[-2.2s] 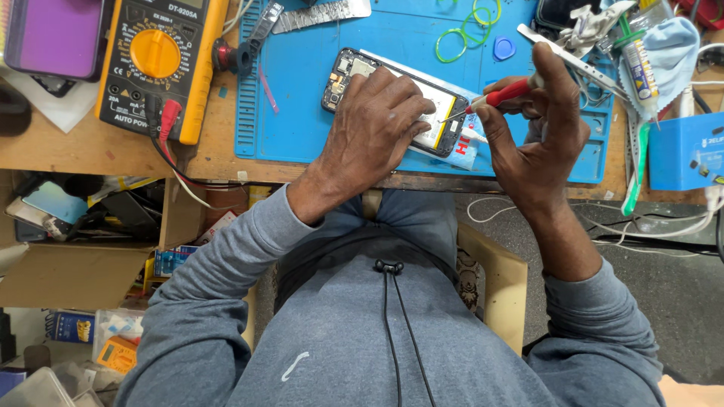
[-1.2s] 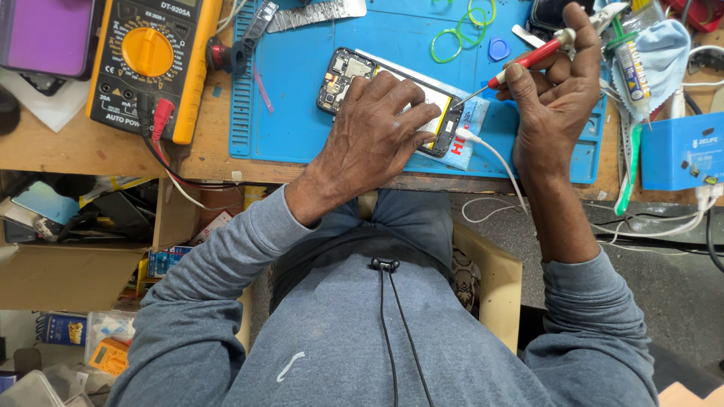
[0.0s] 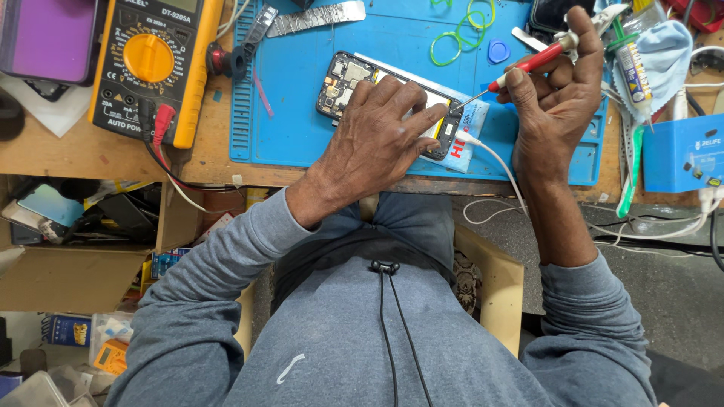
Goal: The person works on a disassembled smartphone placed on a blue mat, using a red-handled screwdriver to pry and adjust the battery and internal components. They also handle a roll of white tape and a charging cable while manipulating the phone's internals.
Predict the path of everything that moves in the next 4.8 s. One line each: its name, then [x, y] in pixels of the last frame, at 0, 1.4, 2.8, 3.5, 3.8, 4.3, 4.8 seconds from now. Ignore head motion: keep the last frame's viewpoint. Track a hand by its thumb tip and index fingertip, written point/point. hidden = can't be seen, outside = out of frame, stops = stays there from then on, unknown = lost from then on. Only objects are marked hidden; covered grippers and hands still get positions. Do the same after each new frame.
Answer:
red-handled precision screwdriver: [520, 68] [520, 76] [495, 90] [488, 88] [493, 90] [497, 79] outside
left hand: [436, 146]/[445, 109] [442, 152]/[445, 113] [428, 188]/[430, 113] [424, 187]/[427, 113] [423, 190]/[429, 116] [426, 183]/[428, 109] [436, 190]/[438, 102]
right hand: [508, 68]/[572, 22] [503, 86]/[576, 42] [473, 90]/[493, 54] [467, 91]/[488, 50] [469, 95]/[497, 51] [496, 79]/[539, 25] outside

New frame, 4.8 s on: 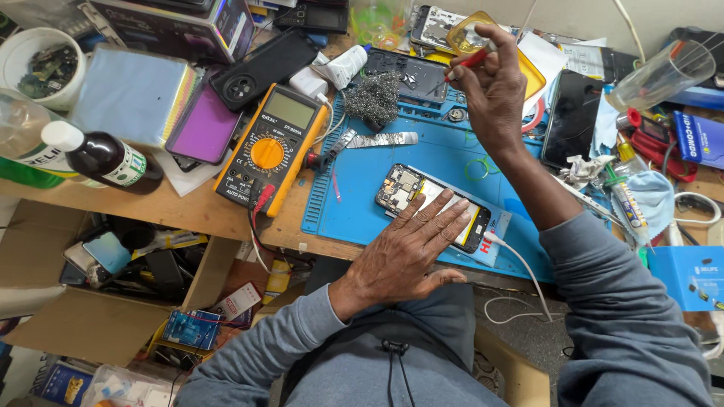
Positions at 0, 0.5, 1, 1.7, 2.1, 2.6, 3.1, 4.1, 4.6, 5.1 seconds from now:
red-handled precision screwdriver: [464, 66] [465, 65] [542, 209] [533, 213] [536, 214] [527, 231] [508, 232] [516, 229] [516, 228] [509, 229]
left hand: [466, 283]/[470, 212] [465, 285]/[469, 213] [460, 290]/[465, 235] [461, 289]/[463, 237] [461, 290]/[466, 237] [460, 289]/[463, 237] [457, 289]/[466, 238] [455, 287]/[466, 239] [450, 291]/[468, 238] [447, 291]/[470, 246]
right hand: [454, 58]/[474, 13] [453, 53]/[476, 10] [540, 200]/[568, 178] [527, 206]/[555, 184] [529, 211]/[560, 186] [510, 228]/[548, 205] [498, 235]/[512, 210] [499, 226]/[524, 202] [502, 226]/[532, 202] [496, 230]/[512, 208]

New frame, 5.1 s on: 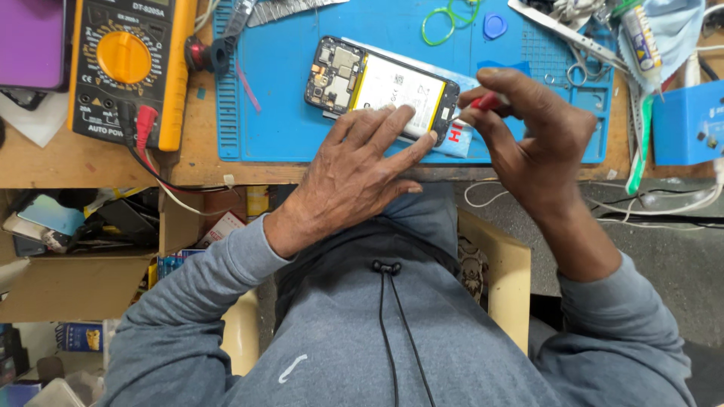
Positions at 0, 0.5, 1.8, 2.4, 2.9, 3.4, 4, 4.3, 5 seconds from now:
red-handled precision screwdriver: [482, 103] [492, 100] hidden [507, 88] [500, 87] [501, 85] [501, 88] stops
left hand: [415, 192]/[435, 134] [414, 190]/[434, 136] [423, 192]/[417, 138] [424, 190]/[421, 133] [424, 192]/[424, 135] stops
right hand: [467, 108]/[485, 73] [476, 110]/[503, 63] outside [500, 94]/[551, 35] [495, 88]/[542, 32] [495, 85]/[545, 30] [491, 86]/[545, 33] [490, 86]/[543, 35] [489, 94]/[540, 46]

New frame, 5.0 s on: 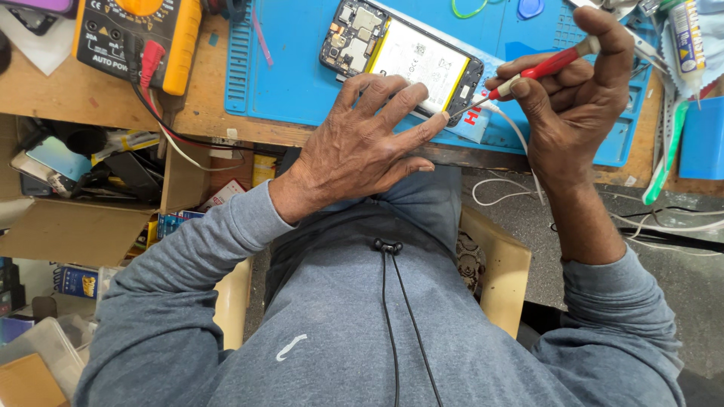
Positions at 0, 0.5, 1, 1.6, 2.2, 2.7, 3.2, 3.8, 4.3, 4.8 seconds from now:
red-handled precision screwdriver: [524, 77] [525, 79] [521, 87] [508, 94] [512, 90] [517, 83] [520, 80] [506, 99] [527, 67] [519, 69]
left hand: [428, 174]/[442, 118] [428, 174]/[443, 117] [428, 175]/[441, 118] [428, 170]/[430, 104] [427, 170]/[428, 106] [427, 169]/[432, 108] [427, 170]/[434, 110] stops
right hand: [513, 81]/[576, 32] [514, 81]/[578, 33] [506, 85]/[573, 44] [490, 98]/[555, 53] [491, 97]/[563, 46] [502, 91]/[570, 38] [506, 89]/[575, 36] [487, 104]/[549, 52] [519, 63]/[571, 14] [514, 59]/[554, 15]

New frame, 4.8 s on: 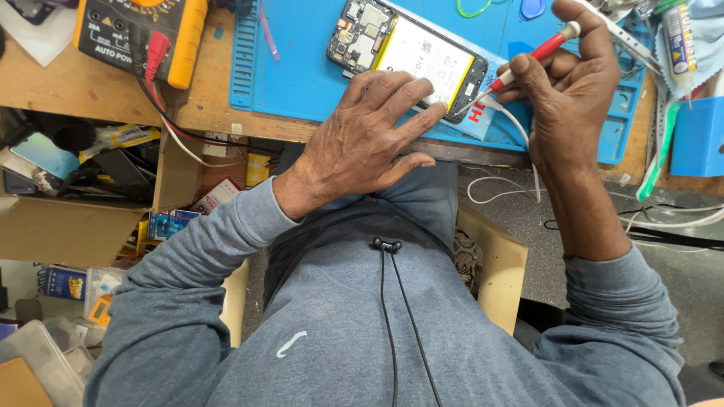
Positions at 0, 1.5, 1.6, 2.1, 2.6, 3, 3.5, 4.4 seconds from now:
red-handled precision screwdriver: [520, 67] [488, 106] [492, 102] [490, 98] [490, 91] [490, 88] [488, 100] outside
right hand: [516, 56]/[556, 13] [480, 114]/[505, 77] [477, 109]/[503, 73] [476, 102]/[505, 70] [480, 94]/[498, 59] [474, 98]/[503, 59] [474, 99]/[499, 60] outside

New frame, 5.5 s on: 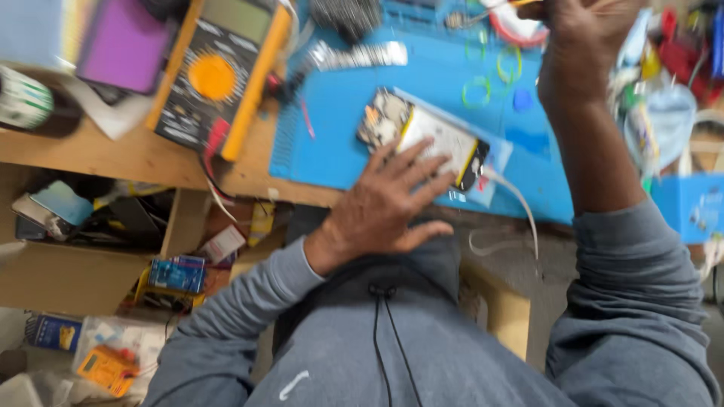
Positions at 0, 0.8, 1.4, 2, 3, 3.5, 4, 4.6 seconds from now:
left hand: [449, 233]/[451, 173] [444, 234]/[449, 175] [455, 233]/[454, 167] [461, 225]/[466, 152] [460, 225]/[467, 155] [459, 224]/[466, 162] [458, 225]/[465, 168] [456, 226]/[466, 168]

